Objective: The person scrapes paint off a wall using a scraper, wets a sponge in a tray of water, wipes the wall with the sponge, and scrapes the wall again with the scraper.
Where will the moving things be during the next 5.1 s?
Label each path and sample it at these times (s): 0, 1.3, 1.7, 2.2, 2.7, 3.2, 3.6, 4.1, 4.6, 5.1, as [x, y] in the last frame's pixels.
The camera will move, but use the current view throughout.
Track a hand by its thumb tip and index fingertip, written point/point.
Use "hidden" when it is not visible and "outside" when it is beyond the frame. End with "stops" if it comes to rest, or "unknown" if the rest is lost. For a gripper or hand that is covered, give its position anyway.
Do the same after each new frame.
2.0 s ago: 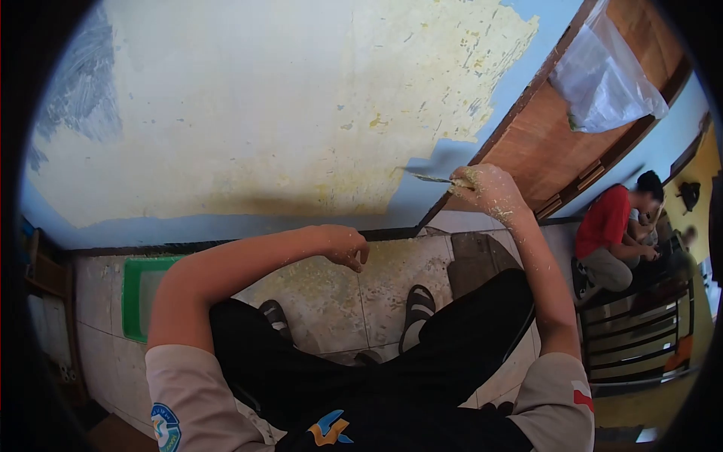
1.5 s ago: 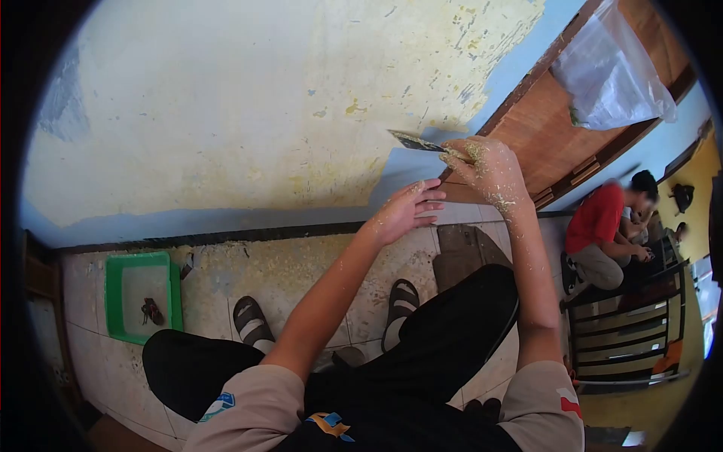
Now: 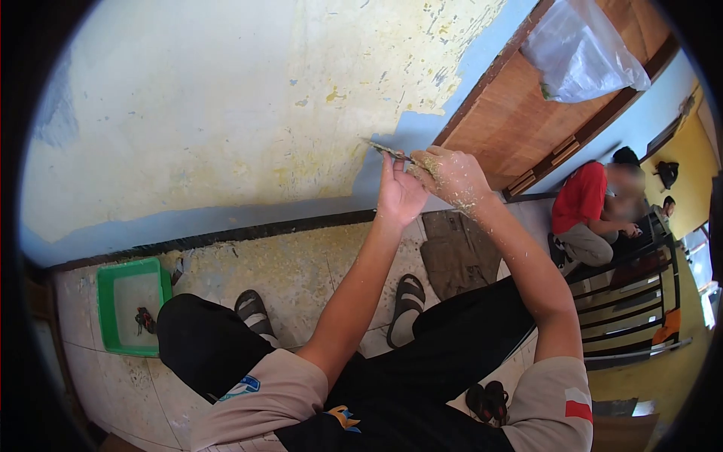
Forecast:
metal paint scraper: [400, 156] [348, 211] [347, 211] [345, 210] [344, 210] [346, 210] [350, 210] [344, 209] [296, 239] [278, 253]
left hand: [383, 152]/[404, 150] [348, 201]/[351, 209] [348, 202]/[352, 210] [346, 204]/[349, 212] [344, 199]/[349, 206] [344, 200]/[351, 206] [343, 202]/[352, 206] [341, 200]/[348, 205] [245, 260]/[235, 261] [145, 317]/[130, 308]
right hand: [421, 169]/[419, 158] [345, 219]/[338, 232] [348, 221]/[342, 229] [346, 221]/[342, 226] [341, 222]/[340, 226] [347, 218]/[345, 219] [351, 219]/[351, 221] [342, 220]/[338, 223] [297, 243]/[304, 262] [279, 257]/[289, 273]

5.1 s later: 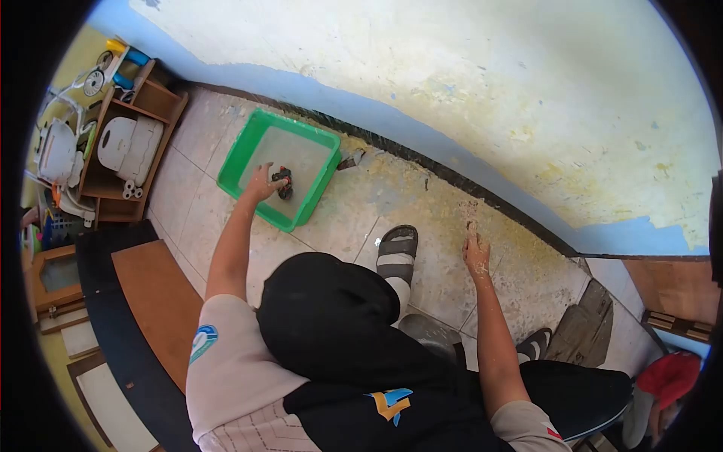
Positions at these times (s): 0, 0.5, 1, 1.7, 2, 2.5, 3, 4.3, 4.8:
metal paint scraper: [471, 220] [468, 229] [475, 229] [477, 234] [472, 232] [475, 241] [470, 242] [476, 242] [476, 244]
dark grey and orange sponge: [282, 182] [302, 185] [293, 185] [638, 255] [637, 245] [622, 245] [675, 250] [593, 224] [602, 217]
left hand: [285, 182]/[272, 164] [306, 185]/[304, 179] [298, 170]/[293, 170] [619, 249]/[641, 255] [622, 246]/[628, 252] [608, 245]/[612, 251] [657, 250]/[662, 257] [576, 225]/[580, 230] [582, 218]/[588, 224]
right hand: [470, 226]/[467, 246] [467, 235]/[463, 254] [477, 238]/[471, 254] [473, 241]/[464, 252] [472, 241]/[463, 251] [474, 245]/[465, 251] [471, 248]/[459, 256] [478, 247]/[468, 255] [475, 249]/[466, 260]

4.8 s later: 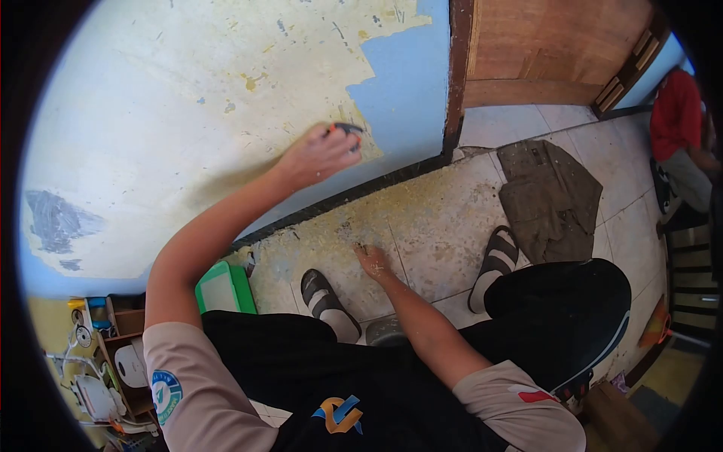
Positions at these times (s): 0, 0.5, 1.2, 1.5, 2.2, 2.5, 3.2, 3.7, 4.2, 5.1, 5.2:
metal paint scraper: [355, 241] [339, 250] [346, 241] [341, 227] [287, 243] [282, 254] [276, 244] [317, 254] [341, 235] [398, 172] [395, 171]
dark grey and orange sponge: [345, 137] [376, 67] [394, 171] [324, 202] [279, 216] [268, 223] [270, 239] [212, 280] [224, 282] stops
left hand: [338, 156]/[348, 153] [378, 93]/[388, 88] [396, 192]/[403, 187] [329, 213]/[330, 202] [284, 222]/[280, 214] [271, 226]/[268, 220] [263, 216]/[276, 223] [216, 259]/[215, 268] [231, 277]/[227, 283] [395, 164]/[402, 167] [392, 162]/[399, 164]
right hand: [353, 245]/[364, 257] [341, 256]/[352, 260] [346, 246]/[356, 254] [341, 232]/[348, 247] [287, 256]/[298, 252] [286, 269]/[299, 266] [289, 261]/[301, 264] [328, 266]/[338, 262] [343, 242]/[352, 256] [402, 179]/[403, 201] [400, 177]/[401, 198]

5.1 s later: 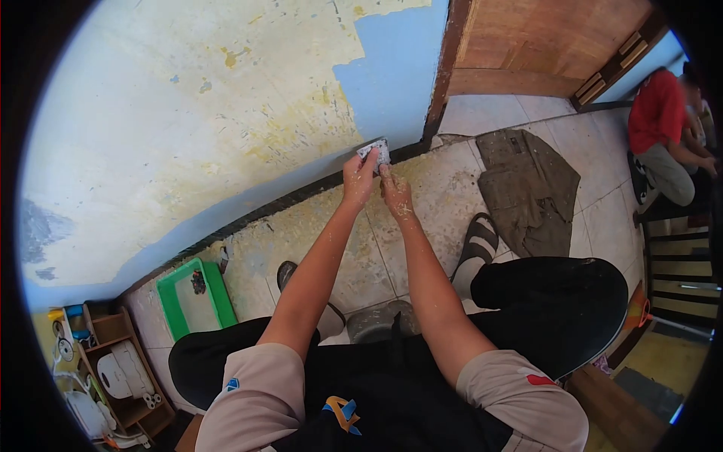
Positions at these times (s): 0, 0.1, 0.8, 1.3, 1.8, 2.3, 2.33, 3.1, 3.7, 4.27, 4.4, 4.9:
metal paint scraper: [377, 159] [375, 157] [367, 158] [366, 158] [363, 161] [359, 152] [358, 149] [354, 157] [353, 149] [349, 141] stops
left hand: [376, 151]/[382, 153] [372, 149]/[379, 151] [361, 148]/[369, 154] [360, 147]/[367, 152] [357, 153]/[363, 160] [351, 144]/[358, 151] [351, 142]/[357, 151] [347, 145]/[354, 151] [345, 135]/[355, 142] [337, 131]/[349, 136] stops
right hand: [382, 166]/[382, 188] [379, 164]/[381, 186] [371, 164]/[372, 183] [369, 163]/[369, 179] [365, 167]/[365, 185] [360, 155]/[362, 173] [359, 154]/[361, 172] [358, 161]/[356, 176] [353, 157]/[352, 175] [349, 146]/[354, 172] stops

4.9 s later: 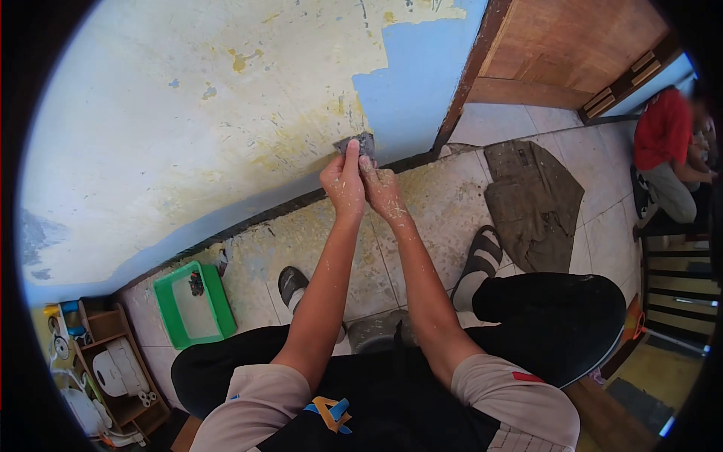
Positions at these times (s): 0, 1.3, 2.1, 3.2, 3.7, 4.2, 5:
metal paint scraper: [361, 154] [358, 145] [354, 141] [343, 95] [347, 117] [311, 108] [418, 173]
left hand: [352, 141]/[364, 150] [346, 133]/[359, 147] [345, 126]/[357, 137] [328, 83]/[342, 108] [338, 94]/[352, 108] [289, 86]/[311, 101] [383, 190]/[400, 180]
right hand: [362, 157]/[363, 187] [363, 150]/[364, 185] [364, 147]/[366, 181] [352, 103]/[354, 152] [355, 121]/[360, 169] [323, 110]/[337, 163] [432, 182]/[466, 162]

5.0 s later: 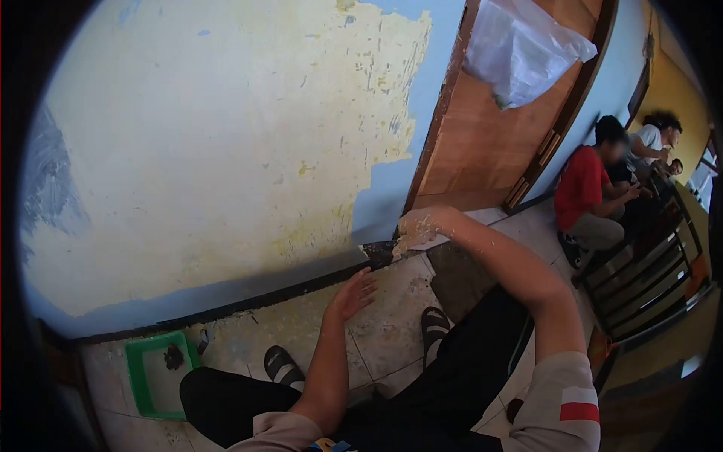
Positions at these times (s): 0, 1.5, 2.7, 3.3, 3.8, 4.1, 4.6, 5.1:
metal paint scraper: [386, 251] [337, 225] [355, 248] [353, 265] [366, 251] [376, 239] stops
left hand: [360, 272]/[369, 269] [329, 219]/[334, 221] [352, 239]/[354, 242] [348, 258]/[351, 266] [358, 245]/[361, 253] [372, 231]/[371, 236] [370, 234]/[368, 236] [368, 234]/[365, 238]
right hand: [396, 253]/[414, 242] [342, 233]/[353, 256] [359, 255]/[359, 274] [356, 271]/[356, 289] [364, 260]/[356, 276] [372, 249]/[360, 248] [359, 254]/[359, 253] [351, 259]/[359, 252]

